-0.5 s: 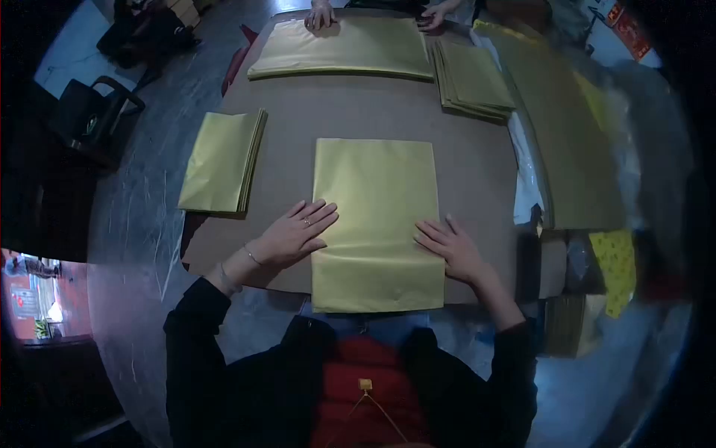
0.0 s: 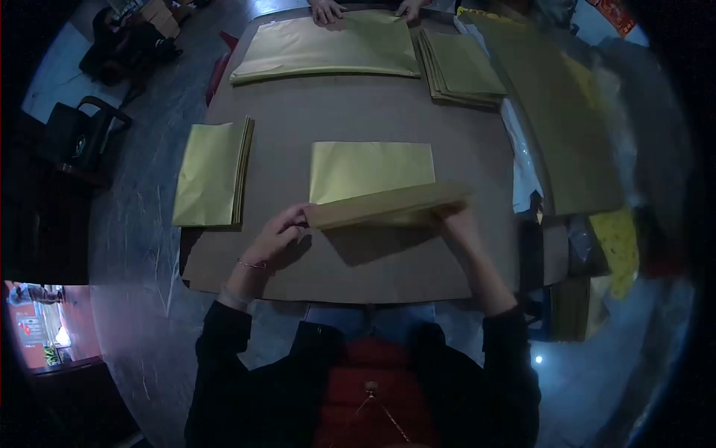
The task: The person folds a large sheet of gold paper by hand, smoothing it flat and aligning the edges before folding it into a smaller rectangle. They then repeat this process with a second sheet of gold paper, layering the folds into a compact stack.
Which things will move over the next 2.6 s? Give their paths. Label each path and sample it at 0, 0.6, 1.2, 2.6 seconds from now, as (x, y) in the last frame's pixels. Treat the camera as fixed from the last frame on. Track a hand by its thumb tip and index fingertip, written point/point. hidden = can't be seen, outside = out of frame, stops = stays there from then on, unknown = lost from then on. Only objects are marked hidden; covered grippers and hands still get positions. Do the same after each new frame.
left hand: (302, 226)/(317, 211) (314, 212)/(306, 212) (313, 207)/(302, 192) (345, 188)/(323, 160)
right hand: (433, 201)/(433, 198) (430, 188)/(436, 185) (426, 187)/(427, 184) (425, 189)/(427, 178)

